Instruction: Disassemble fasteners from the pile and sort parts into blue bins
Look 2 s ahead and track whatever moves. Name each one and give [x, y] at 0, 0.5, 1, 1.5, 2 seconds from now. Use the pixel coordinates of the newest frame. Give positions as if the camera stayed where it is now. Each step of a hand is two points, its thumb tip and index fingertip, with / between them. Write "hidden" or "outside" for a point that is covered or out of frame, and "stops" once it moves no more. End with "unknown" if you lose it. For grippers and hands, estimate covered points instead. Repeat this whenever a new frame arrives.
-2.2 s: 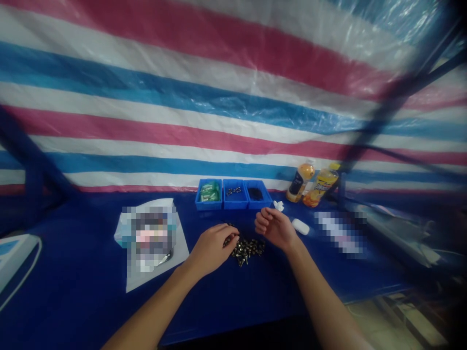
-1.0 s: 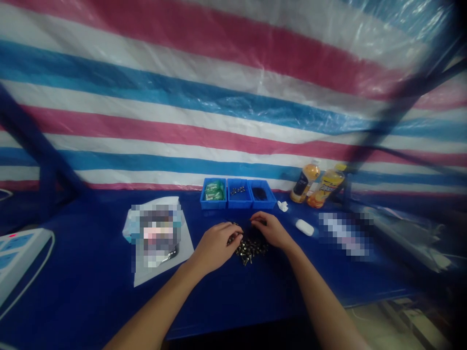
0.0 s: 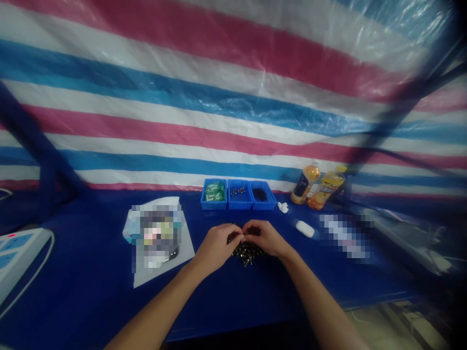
small metal screw: [243, 234] [252, 228] [252, 221] hidden hidden
left hand: [241, 235]/[244, 236] [238, 227]/[240, 225] [239, 228]/[242, 230] stops
right hand: [243, 238]/[242, 235] [252, 230]/[251, 227] [252, 220]/[255, 230] [263, 209]/[261, 209] [255, 223]/[254, 223]

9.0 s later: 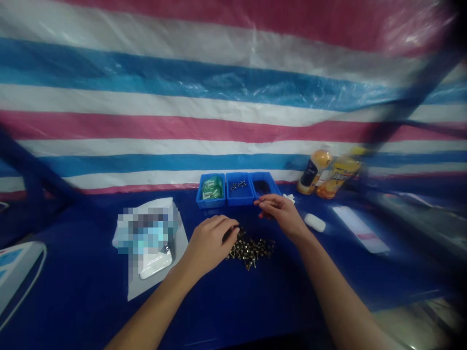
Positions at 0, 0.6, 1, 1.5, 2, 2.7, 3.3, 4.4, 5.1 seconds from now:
small metal screw: hidden hidden hidden [240, 233] [247, 228] [261, 218] hidden hidden hidden
left hand: [235, 230]/[240, 226] [239, 235]/[245, 232] [239, 235]/[246, 232] [238, 235]/[244, 232] [243, 235]/[246, 230] [241, 233]/[245, 233] [242, 235]/[246, 235] [228, 226]/[229, 221] [238, 231]/[241, 227]
right hand: [261, 204]/[259, 201] [263, 203]/[267, 213] [265, 212]/[264, 213] [269, 234]/[268, 233] [250, 227]/[249, 227] [261, 212]/[266, 223] [264, 203]/[257, 206] [246, 230]/[239, 230] [244, 224]/[242, 221]

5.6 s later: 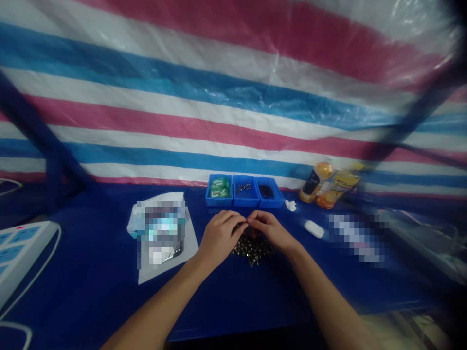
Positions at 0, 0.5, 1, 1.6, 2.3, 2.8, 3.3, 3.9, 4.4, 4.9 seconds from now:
small metal screw: [247, 223] [264, 209] hidden hidden hidden hidden hidden hidden hidden hidden
small metal screw: hidden hidden hidden hidden hidden [246, 222] [277, 213] hidden hidden hidden
left hand: [245, 224]/[247, 222] [239, 217]/[242, 218] [230, 215]/[234, 213] [243, 229]/[241, 218] [214, 223]/[221, 222] [242, 226]/[246, 226] [241, 225]/[245, 218] [239, 222]/[243, 219] [234, 216]/[238, 215] [237, 218]/[241, 219]
right hand: [249, 220]/[249, 225] [263, 205]/[269, 219] [259, 209]/[257, 203] [251, 219]/[246, 214] [250, 218]/[246, 216] [247, 220]/[246, 229] [278, 214]/[275, 211] [272, 199]/[270, 200] [258, 221]/[250, 217] [252, 220]/[247, 219]

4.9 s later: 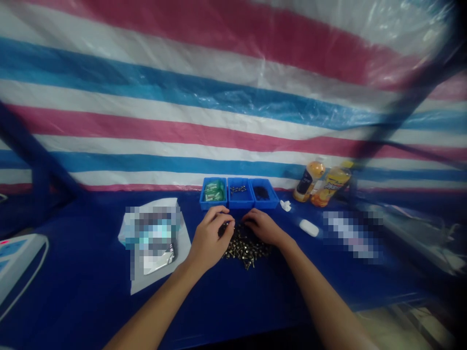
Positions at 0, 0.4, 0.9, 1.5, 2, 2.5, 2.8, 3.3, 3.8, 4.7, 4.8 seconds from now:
small metal screw: hidden hidden [240, 225] [248, 220] [251, 212] hidden hidden hidden hidden hidden hidden
small metal screw: hidden hidden hidden hidden hidden hidden hidden [241, 225] [238, 227] [249, 220] [249, 215]
right hand: [248, 222]/[242, 222] [250, 220]/[245, 220] [242, 228]/[238, 225] [251, 219]/[246, 220] [253, 209]/[253, 217] [242, 230]/[239, 226] [243, 229]/[240, 226] [243, 228]/[240, 224] [240, 230]/[238, 227] [248, 214]/[254, 227] [250, 211]/[250, 219]

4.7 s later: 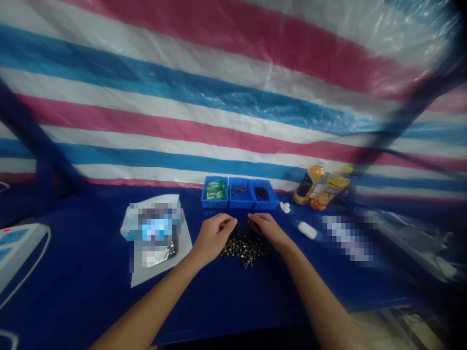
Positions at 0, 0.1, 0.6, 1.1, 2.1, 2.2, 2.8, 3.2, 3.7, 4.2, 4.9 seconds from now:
small metal screw: hidden hidden hidden hidden hidden hidden [241, 225] [241, 224] [251, 218] hidden hidden
left hand: [235, 220]/[238, 226] [236, 220]/[238, 227] [232, 221]/[236, 225] [230, 224]/[233, 226] [229, 228]/[232, 227] [230, 228]/[232, 227] [241, 233]/[240, 226] [237, 228]/[239, 228] [240, 228]/[242, 220] [239, 226]/[241, 226] [231, 223]/[234, 224]
right hand: [248, 214]/[254, 227] [250, 211]/[250, 219] [248, 226]/[244, 226] [244, 230]/[239, 229] [250, 216]/[243, 213] [250, 216]/[243, 214] [243, 225]/[244, 228] [243, 222]/[243, 229] [257, 218]/[253, 219] [267, 203]/[263, 204] [245, 221]/[240, 215]

